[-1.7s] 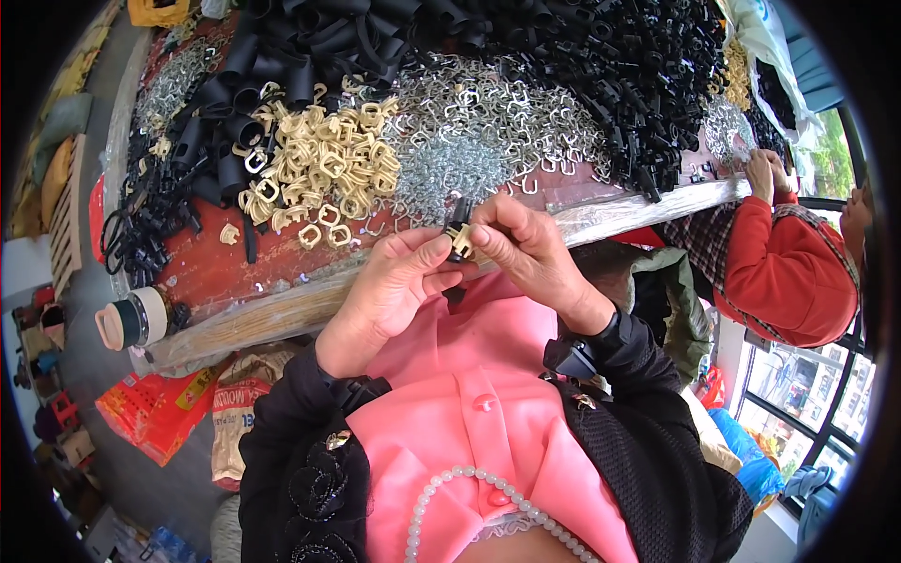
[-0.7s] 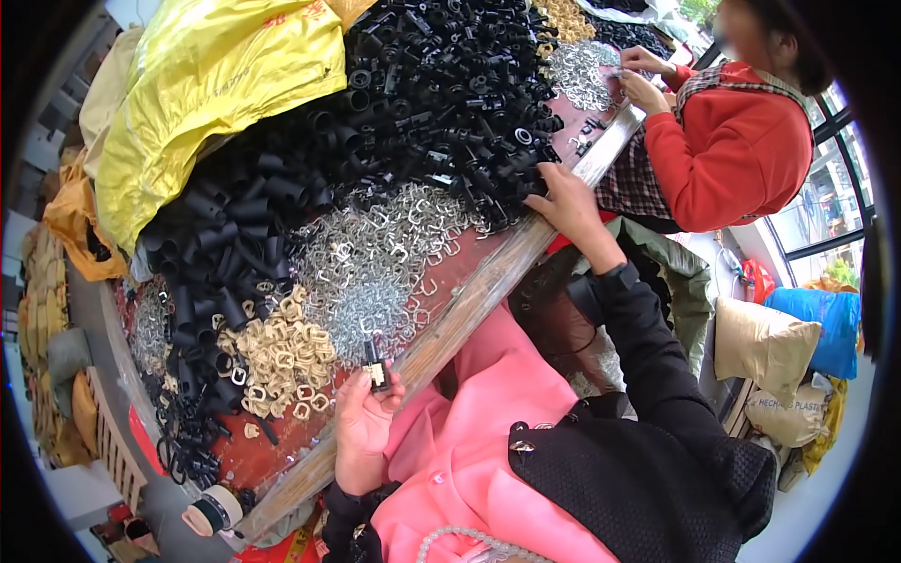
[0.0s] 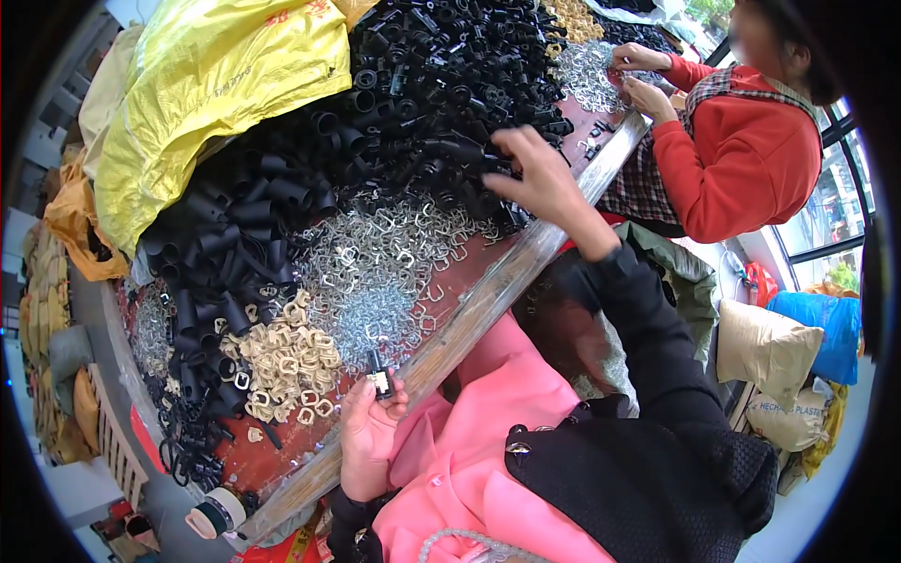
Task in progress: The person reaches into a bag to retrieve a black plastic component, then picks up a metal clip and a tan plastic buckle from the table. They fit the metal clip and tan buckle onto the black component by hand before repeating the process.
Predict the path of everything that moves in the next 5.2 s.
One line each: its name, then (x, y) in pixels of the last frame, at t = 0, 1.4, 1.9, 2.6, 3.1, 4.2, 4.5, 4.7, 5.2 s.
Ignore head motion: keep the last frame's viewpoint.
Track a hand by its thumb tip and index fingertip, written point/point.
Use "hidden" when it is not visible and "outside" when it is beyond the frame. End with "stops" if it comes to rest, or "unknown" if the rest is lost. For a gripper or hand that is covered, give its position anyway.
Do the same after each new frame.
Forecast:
black plastic core with tan buckle: (380, 377) (386, 369) (353, 384) (318, 406) (327, 405) (348, 393) (376, 366) (395, 355) (391, 358)
small black plastic insert: hidden hidden hidden hidden hidden (507, 207) (452, 281) (428, 338) (415, 360)
left hand: (363, 383)/(384, 370) (372, 376)/(389, 364) (345, 393)/(356, 382) (313, 420)/(321, 407) (318, 413)/(332, 393) (340, 402)/(351, 387) (371, 377)/(380, 356) (390, 369)/(400, 345) (380, 370)/(393, 353)
right hand: (495, 183)/(496, 137) (513, 182)/(504, 165) (433, 247)/(421, 230) (336, 346)/(317, 341) (504, 233)/(500, 218) (510, 214)/(520, 216) (463, 281)/(465, 278) (438, 339)/(436, 333) (420, 368)/(422, 356)

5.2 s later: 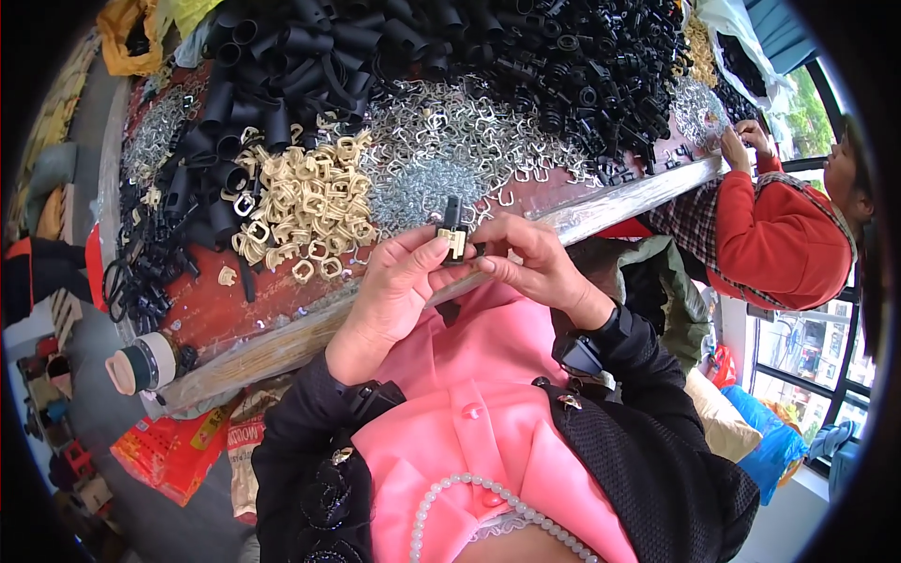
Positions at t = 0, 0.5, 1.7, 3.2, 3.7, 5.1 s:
black plastic core with tan buckle: (452, 235) (474, 255) (378, 243) (440, 260) (448, 273) hidden
black plastic tube housing: hidden hidden hidden (490, 256) (486, 280) (565, 301)
left hand: (438, 241)/(456, 231) (461, 262)/(475, 249) (369, 253)/(386, 245) (444, 262)/(450, 245) (469, 280)/(467, 250) (482, 303)/(470, 249)
right hand: (481, 258)/(483, 247) (498, 249)/(496, 257) (371, 104)/(345, 80) (485, 289)/(478, 238) (475, 304)/(470, 255) (564, 325)/(543, 267)

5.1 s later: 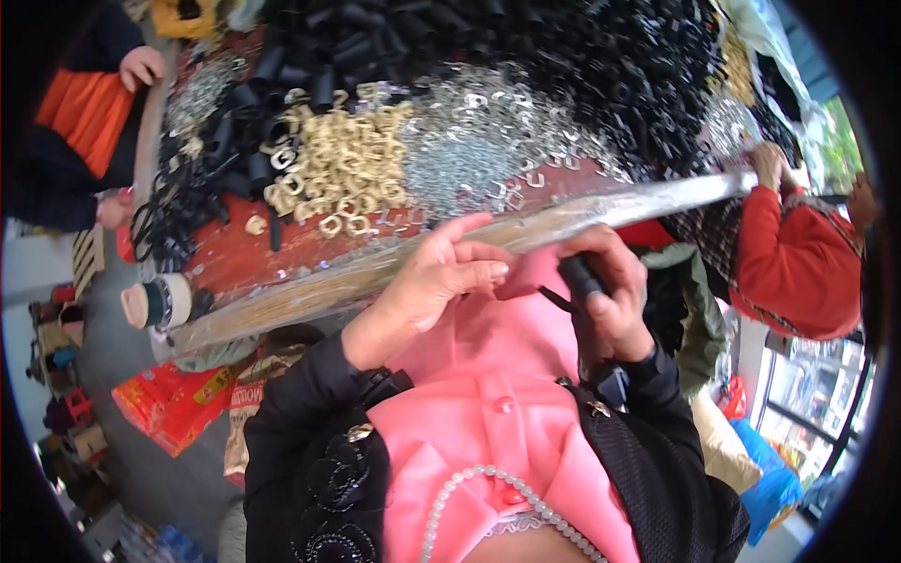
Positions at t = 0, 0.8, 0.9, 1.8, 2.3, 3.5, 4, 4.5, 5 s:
black plastic tube housing: (581, 279) (519, 279) (521, 280) hidden hidden hidden hidden hidden hidden
black plastic core: hidden hidden hidden hidden hidden hidden (306, 173) (306, 185) (313, 191)
left hand: (500, 273)/(494, 224) (530, 187)/(542, 186) (533, 187)/(547, 188) (294, 206)/(286, 186) (274, 229)/(259, 216) (319, 198)/(301, 183) (310, 188)/(305, 161) (297, 193)/(294, 164) (303, 194)/(299, 164)
right hand: (577, 299)/(563, 245) (527, 322)/(509, 249) (528, 322)/(510, 250) (702, 289)/(709, 278) (637, 241)/(642, 224) (574, 262)/(574, 256) (559, 241)/(559, 235) (515, 190)/(519, 183) (522, 183)/(520, 173)

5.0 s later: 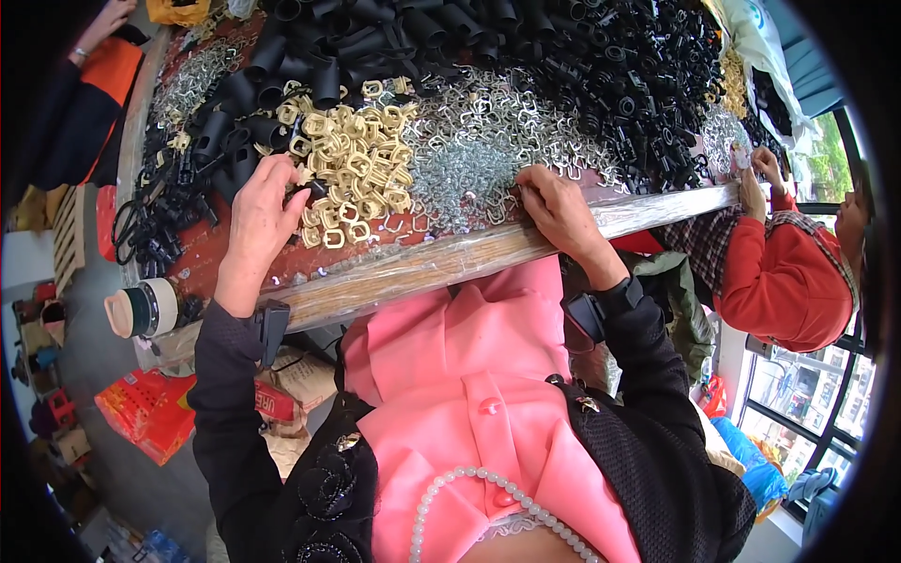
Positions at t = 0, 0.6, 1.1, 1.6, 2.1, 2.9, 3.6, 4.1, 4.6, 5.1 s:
black plastic core: (308, 191) (304, 204) (370, 206) (411, 188) (439, 228) (426, 209) (457, 234) (482, 240) (488, 251) (491, 248)
tan plastic buckle: hidden hidden (394, 206) (467, 198) stops
silver metal clip: hidden hidden hidden hidden (489, 206) (502, 207) (504, 215) (505, 221) hidden hidden
left hand: (298, 194)/(295, 162) (306, 214)/(303, 184) (380, 222)/(393, 185) (423, 194)/(429, 180) (475, 228)/(471, 224) (460, 207)/(461, 213) (475, 222)/(479, 226) (468, 229)/(486, 230) (478, 247)/(499, 249) (478, 254)/(497, 250)
right hand: (526, 190)/(524, 180) (527, 189)/(526, 179) (516, 199)/(505, 196) (488, 203)/(478, 193) (491, 222)/(474, 197) (496, 205)/(496, 187) (501, 240)/(502, 232) (500, 251)/(500, 241) (500, 264)/(502, 258) (499, 267)/(503, 260)

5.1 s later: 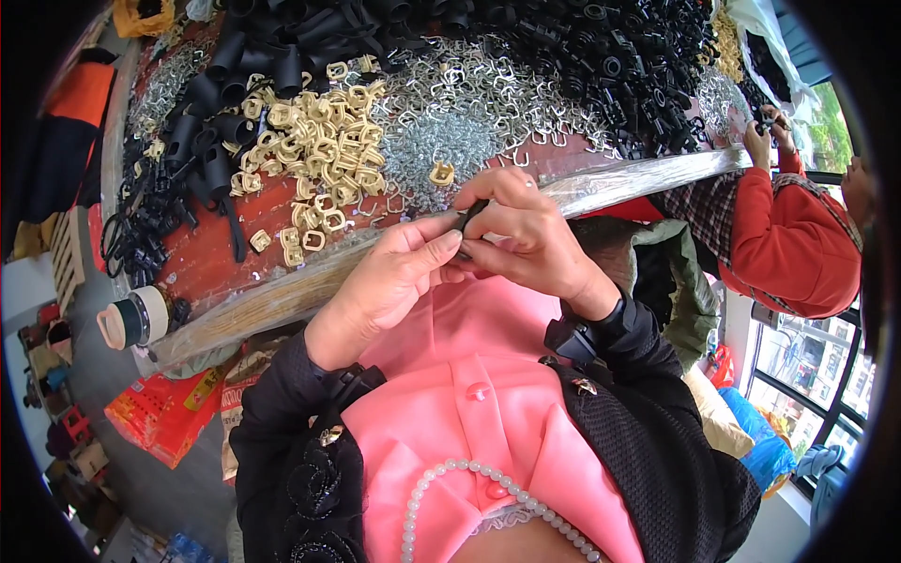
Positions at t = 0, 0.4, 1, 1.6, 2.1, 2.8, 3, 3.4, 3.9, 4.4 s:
black plastic core: (469, 225) (463, 227) (449, 216) (450, 191) (445, 195) (437, 200) (457, 214) (466, 222) (475, 234) (394, 235)
silver metal clip: hidden hidden (557, 130) (474, 200) (470, 203) (473, 214) (479, 217) hidden hidden hidden
left hand: (453, 232)/(477, 226) (442, 228)/(470, 218) (427, 224)/(452, 211) (428, 204)/(452, 187) (424, 207)/(446, 189) (416, 214)/(441, 199) (437, 225)/(458, 212) (447, 236)/(467, 223) (454, 242)/(478, 235) (398, 260)/(406, 237)
right hand: (478, 244)/(482, 237) (558, 140)/(562, 129) (560, 128)/(555, 135) (487, 198)/(483, 209) (478, 211)/(479, 217) (489, 213)/(488, 219) (494, 215)/(493, 221) (481, 244)/(491, 235) (488, 257)/(499, 249) (480, 262)/(490, 245)

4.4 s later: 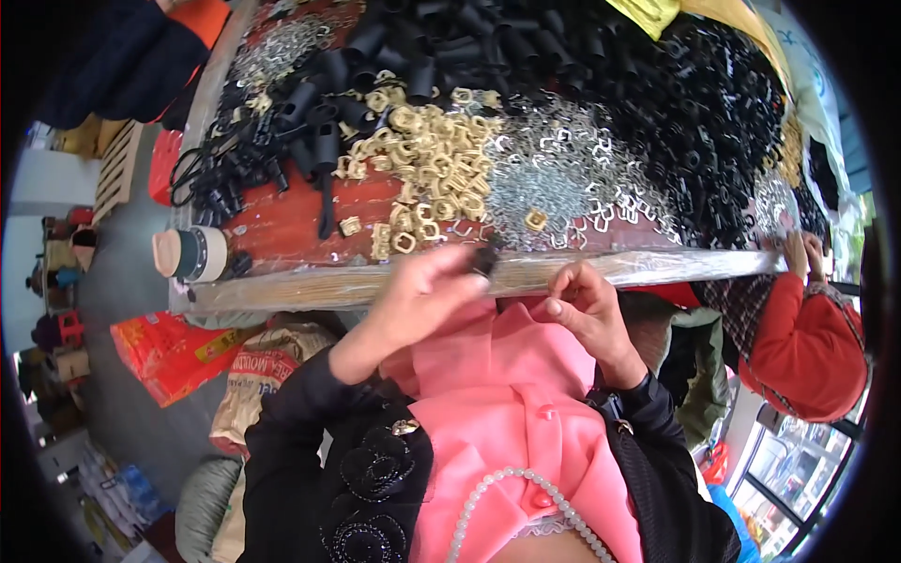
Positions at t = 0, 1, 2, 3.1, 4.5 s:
black plastic core: (484, 259) (533, 242) (529, 271) (527, 259) (433, 115)
tan plastic buckle: hidden (546, 270) (526, 281) (524, 271) (433, 125)
left hand: (484, 282)/(493, 264) (522, 250)/(537, 239) (526, 277)/(537, 271) (516, 265)/(528, 260) (432, 121)/(448, 131)
right hand: (550, 303)/(560, 291) (541, 281)/(546, 264) (587, 268)/(593, 260) (648, 232)/(646, 224) (556, 282)/(563, 256)

